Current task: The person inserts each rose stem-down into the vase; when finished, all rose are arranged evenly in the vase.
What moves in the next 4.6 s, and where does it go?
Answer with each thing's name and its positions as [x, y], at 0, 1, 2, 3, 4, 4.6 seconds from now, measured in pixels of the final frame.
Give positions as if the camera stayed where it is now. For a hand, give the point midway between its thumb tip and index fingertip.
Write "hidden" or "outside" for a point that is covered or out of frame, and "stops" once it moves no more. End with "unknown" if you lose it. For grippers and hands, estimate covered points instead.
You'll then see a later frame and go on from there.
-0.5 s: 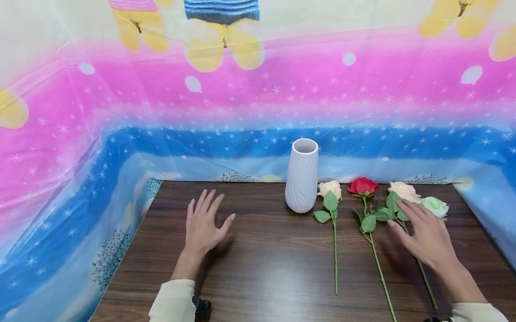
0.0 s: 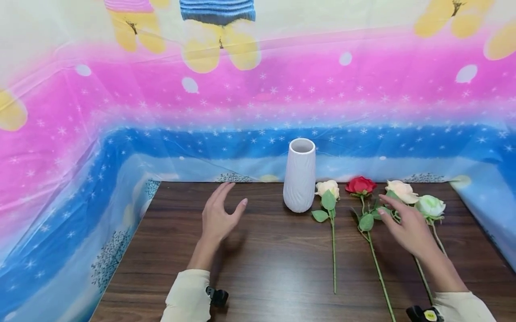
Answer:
short-stemmed peach rose: [330, 205] [330, 205] [330, 205] [327, 206] [327, 208] [335, 194]
left hand: [237, 190] [268, 172] [290, 153] [298, 151] stops
right hand: [369, 200] [343, 204] [331, 208] [322, 212] [322, 213] [326, 200]

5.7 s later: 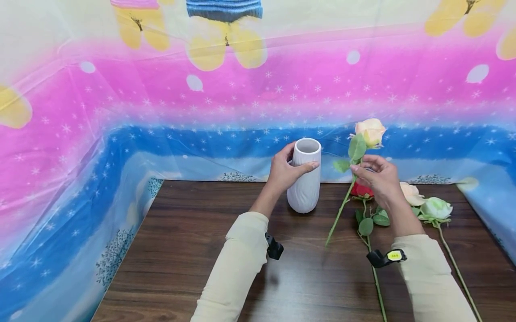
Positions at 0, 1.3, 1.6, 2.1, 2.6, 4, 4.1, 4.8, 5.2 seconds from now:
short-stemmed peach rose: [357, 154] [397, 83] [401, 71] [402, 59] [389, 63] [346, 93] [345, 93] [336, 97] [326, 105]
right hand: [346, 163] [374, 97] [378, 85] [378, 72] [368, 76] [330, 106] [330, 107] [321, 114] [313, 121]

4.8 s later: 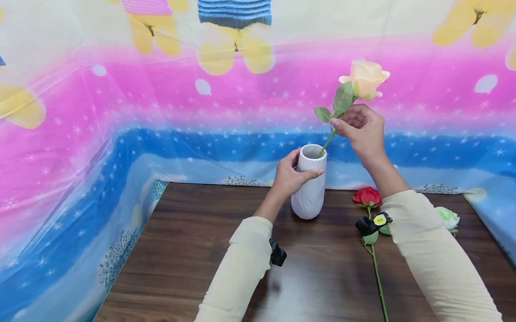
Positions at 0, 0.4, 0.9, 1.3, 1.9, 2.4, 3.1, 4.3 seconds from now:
short-stemmed peach rose: [343, 103] [333, 110] [327, 121] [327, 121] [337, 121] [329, 129] [329, 133] [322, 146]
right hand: [327, 119] [319, 126] [315, 135] [316, 132] [322, 125] [313, 136] [314, 136] [331, 156]

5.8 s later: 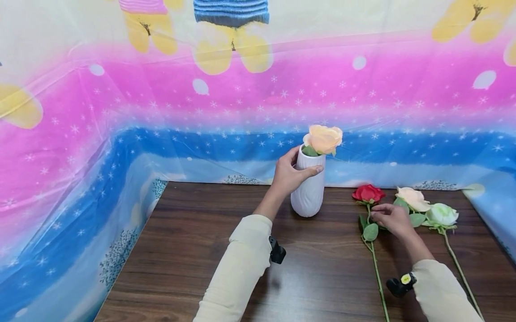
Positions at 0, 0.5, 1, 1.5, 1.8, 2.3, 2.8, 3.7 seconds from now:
red rose: [370, 231] [370, 231] [372, 233] [371, 230] [367, 222] [366, 211] [359, 203] [356, 182]
right hand: [361, 210] [358, 212] [359, 212] [357, 206] [357, 200] [362, 189] [360, 180] [367, 156]

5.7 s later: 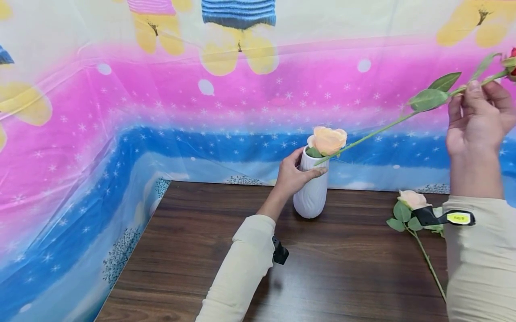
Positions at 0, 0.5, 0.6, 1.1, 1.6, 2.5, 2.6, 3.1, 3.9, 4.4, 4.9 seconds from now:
red rose: [429, 101] [435, 101] [437, 101] [444, 101] [412, 109] [383, 118] [381, 118] [363, 123] [350, 123] [337, 121] [325, 128]

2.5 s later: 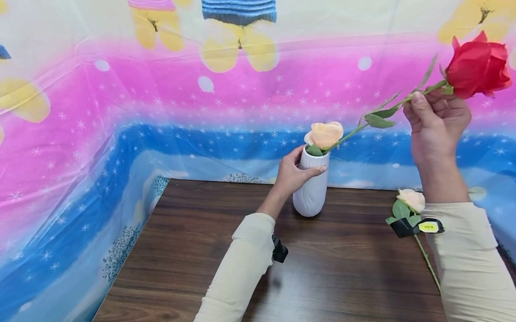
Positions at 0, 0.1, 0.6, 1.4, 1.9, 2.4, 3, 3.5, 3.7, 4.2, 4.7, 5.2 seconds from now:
red rose: [383, 116] [381, 116] [363, 122] [350, 121] [337, 119] [325, 127] [335, 128] [339, 131] stops
right hand: [411, 90] [407, 90] [375, 99] [351, 106] [327, 121] [315, 131] [322, 132] [347, 149] [362, 164] [401, 203] [409, 225] [404, 231]

